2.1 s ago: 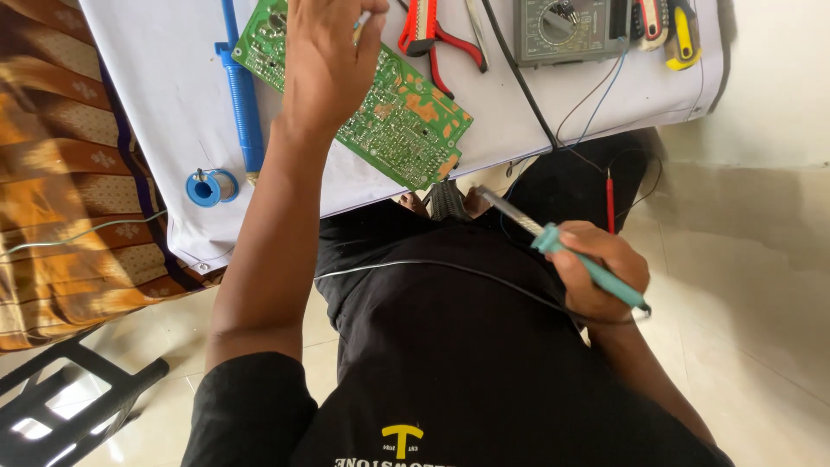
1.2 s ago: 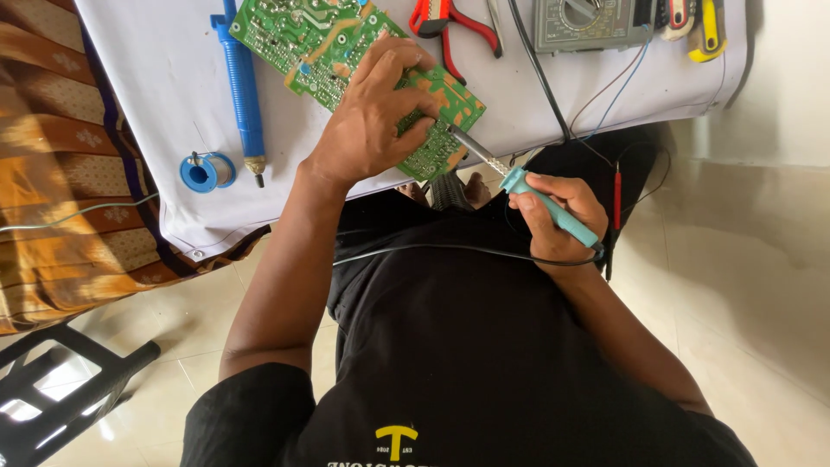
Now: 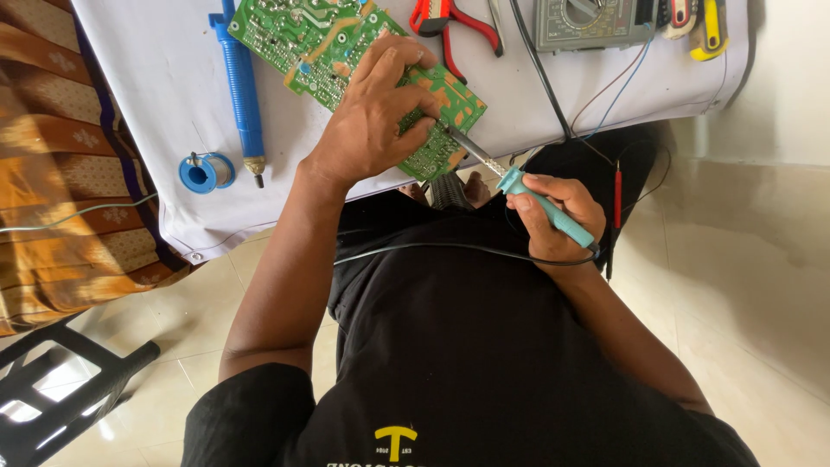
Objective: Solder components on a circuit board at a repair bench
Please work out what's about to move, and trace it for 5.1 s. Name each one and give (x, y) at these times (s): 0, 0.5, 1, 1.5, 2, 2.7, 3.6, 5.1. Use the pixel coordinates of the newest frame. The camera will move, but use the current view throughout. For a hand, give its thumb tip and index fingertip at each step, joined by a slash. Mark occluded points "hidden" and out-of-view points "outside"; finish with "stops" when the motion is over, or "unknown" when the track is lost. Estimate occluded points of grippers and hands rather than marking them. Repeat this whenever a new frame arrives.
teal-handled soldering iron: (514, 182) (513, 183) (513, 183) (514, 183) (514, 182) (513, 183) (528, 187) (592, 267)
left hand: (425, 109)/(430, 114) (426, 108)/(430, 113) (426, 107)/(430, 112) (428, 104)/(430, 113) (424, 111)/(429, 114) (424, 110)/(429, 114) (432, 108)/(436, 111) (428, 95)/(428, 94)
right hand: (523, 195)/(529, 183) (521, 196)/(528, 184) (521, 195)/(529, 183) (522, 196)/(529, 183) (522, 195)/(530, 183) (521, 196)/(529, 185) (534, 200)/(542, 191) (601, 280)/(609, 265)

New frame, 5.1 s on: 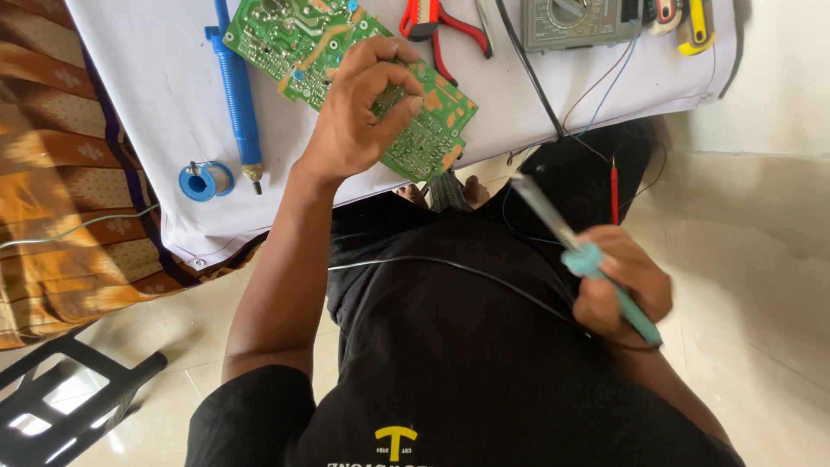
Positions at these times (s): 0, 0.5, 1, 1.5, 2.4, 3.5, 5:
teal-handled soldering iron: (585, 261) (567, 233) (547, 239) (552, 209) (536, 213) (511, 234) (527, 174)
right hand: (594, 273)/(601, 258) (580, 245)/(584, 232) (584, 262)/(585, 251) (580, 221)/(572, 204) (560, 219)/(551, 212) (518, 268)/(530, 240) (561, 187)/(549, 177)

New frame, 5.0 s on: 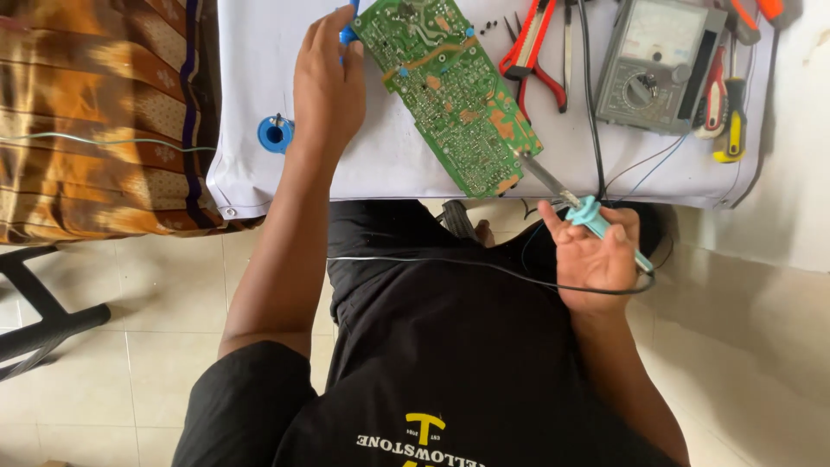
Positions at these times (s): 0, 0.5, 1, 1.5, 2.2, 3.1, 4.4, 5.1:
teal-handled soldering iron: (586, 213) (554, 190) (544, 211) (645, 289) (642, 286) (638, 261) (600, 218) (594, 219)
green circuit board: (444, 95) (428, 101) (408, 118) (457, 129) (464, 139) (465, 146) stops
left hand: (352, 48)/(351, 14) (330, 66)/(331, 27) (297, 96)/(285, 76) (540, 15)/outside (538, 99)/(559, 101) (512, 122)/(543, 120) (541, 133)/(542, 134) (540, 134)/(543, 133)
right hand: (614, 232)/(606, 221) (579, 204)/(573, 194) (574, 228)/(567, 214) (675, 324)/(671, 299) (661, 314)/(662, 297) (656, 288)/(661, 269) (603, 237)/(612, 228) (597, 239)/(606, 231)

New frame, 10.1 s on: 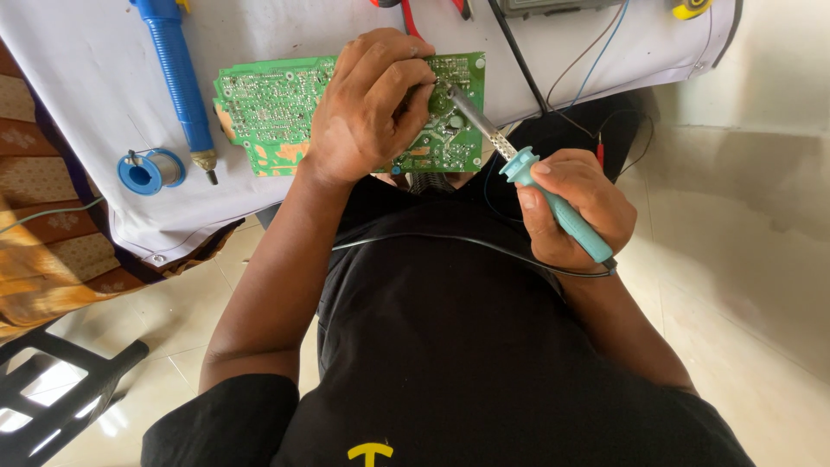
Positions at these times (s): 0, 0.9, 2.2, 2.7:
teal-handled soldering iron: (521, 166) (516, 165) (577, 200) (575, 257)
left hand: (421, 73)/(425, 77) (422, 76)/(424, 77) outside (344, 40)/(325, 5)
right hand: (529, 188)/(538, 175) (525, 187)/(533, 175) (588, 223)/(598, 206) (593, 271)/(596, 260)

